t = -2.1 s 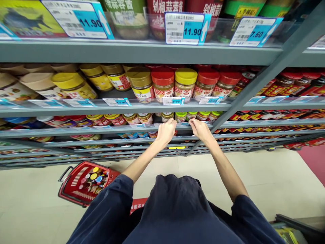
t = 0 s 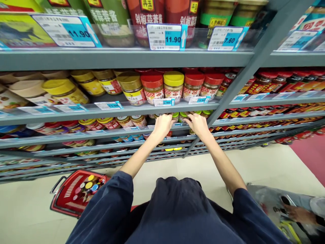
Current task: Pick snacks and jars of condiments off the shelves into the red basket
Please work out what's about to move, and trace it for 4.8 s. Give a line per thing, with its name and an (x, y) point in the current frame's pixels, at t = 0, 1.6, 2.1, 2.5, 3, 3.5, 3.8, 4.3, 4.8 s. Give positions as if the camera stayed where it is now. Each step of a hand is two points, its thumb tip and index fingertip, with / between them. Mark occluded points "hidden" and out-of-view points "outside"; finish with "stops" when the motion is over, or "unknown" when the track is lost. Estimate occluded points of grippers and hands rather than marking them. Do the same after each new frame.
blue-lidded peanut butter jar: (95, 188) (95, 188) (95, 188) (94, 187) (83, 189) (54, 229) (61, 242) (109, 208) (108, 193)
right hand: (184, 119)/(186, 116) (162, 214)/(164, 214) unknown

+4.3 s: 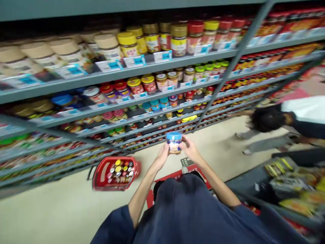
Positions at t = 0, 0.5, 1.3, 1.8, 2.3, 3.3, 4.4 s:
blue-lidded peanut butter jar: (174, 142) (177, 126) (154, 137) (144, 146) (129, 170) (129, 168) (137, 165)
left hand: (166, 143)/(177, 146) (168, 124)/(180, 126) (145, 136)/(159, 136) (133, 146)/(148, 144) (121, 171)/(136, 166) (123, 166)/(137, 165) (127, 165)/(145, 163)
right hand: (178, 145)/(176, 136) (185, 124)/(178, 119) (159, 135)/(158, 131) (148, 143)/(148, 139) (132, 167)/(134, 162) (132, 166)/(135, 159) (140, 163)/(142, 157)

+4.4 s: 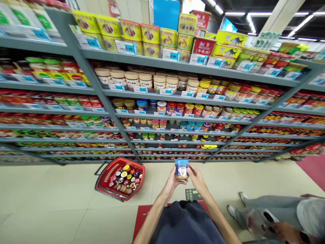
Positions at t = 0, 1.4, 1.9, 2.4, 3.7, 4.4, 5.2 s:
blue-lidded peanut butter jar: (182, 169) (129, 173) (131, 134) (148, 109) (150, 106) stops
left hand: (175, 166)/(185, 171) (120, 170)/(134, 173) (125, 133)/(135, 133) (150, 113)/(147, 105) (146, 107)/(145, 103) (135, 110)/(136, 108) (134, 111)/(135, 112)
right hand: (187, 168)/(183, 164) (134, 171)/(138, 164) (128, 133)/(137, 124) (148, 112)/(151, 102) (151, 109)/(153, 103) (145, 108)/(146, 107) (144, 111)/(145, 112)

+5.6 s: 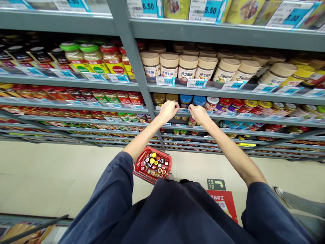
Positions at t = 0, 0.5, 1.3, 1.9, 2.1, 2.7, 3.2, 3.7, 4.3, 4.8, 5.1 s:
gold-lidded jar with yellow label: (152, 161) (152, 161) (152, 161) (152, 161) (152, 161) (152, 161) (152, 161) (152, 161) (152, 162) (149, 172) (169, 165)
left hand: (178, 108)/(179, 109) (180, 108)/(181, 108) (188, 107)/(188, 101) (187, 105)/(190, 98) (188, 105)/(190, 99) (186, 108)/(186, 101) unknown
right hand: (190, 110)/(189, 109) (191, 109)/(191, 109) (197, 108)/(195, 103) (200, 105)/(199, 99) (200, 105)/(198, 101) (208, 111)/(208, 103) (180, 182)/(177, 183) unknown

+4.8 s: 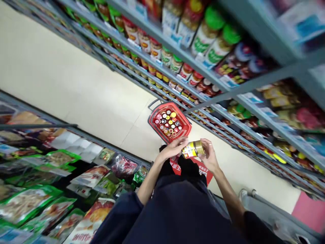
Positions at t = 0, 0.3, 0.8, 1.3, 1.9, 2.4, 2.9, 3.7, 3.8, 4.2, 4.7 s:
gold-lidded jar with yellow label: (193, 149) (250, 171) (289, 216) (322, 227) (304, 215) (307, 218) outside outside outside outside outside
left hand: (187, 143)/(187, 140) (251, 168)/(241, 167) (305, 225)/(280, 206) outside/(315, 221) (324, 228)/(298, 207) (324, 234)/(297, 206) outside outside outside outside outside
right hand: (197, 153)/(201, 140) (267, 184)/(260, 163) (299, 230)/(288, 212) (320, 242)/(318, 222) (321, 233)/(304, 208) outside/(316, 216) outside outside outside outside outside

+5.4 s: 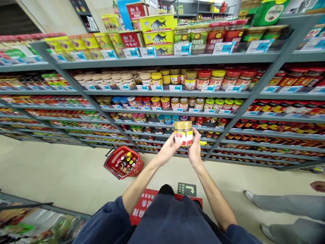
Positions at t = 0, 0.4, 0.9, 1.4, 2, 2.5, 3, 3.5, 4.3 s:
gold-lidded jar with yellow label: (184, 134) (175, 121) (169, 79) (171, 74) (175, 78) stops
left hand: (183, 140)/(185, 131) (171, 125)/(177, 120) (172, 89)/(168, 72) (174, 82)/(169, 67) (176, 85)/(174, 72) (176, 78)/(175, 71) (170, 86)/(171, 88) (172, 84)/(172, 80) (177, 78)/(177, 73)
right hand: (198, 134)/(189, 126) (180, 121)/(180, 110) (167, 86)/(175, 70) (172, 83)/(174, 69) (175, 81)/(179, 71) (184, 83)/(185, 80) (181, 86)/(182, 87) (184, 82)/(185, 81) (191, 79)/(192, 73)

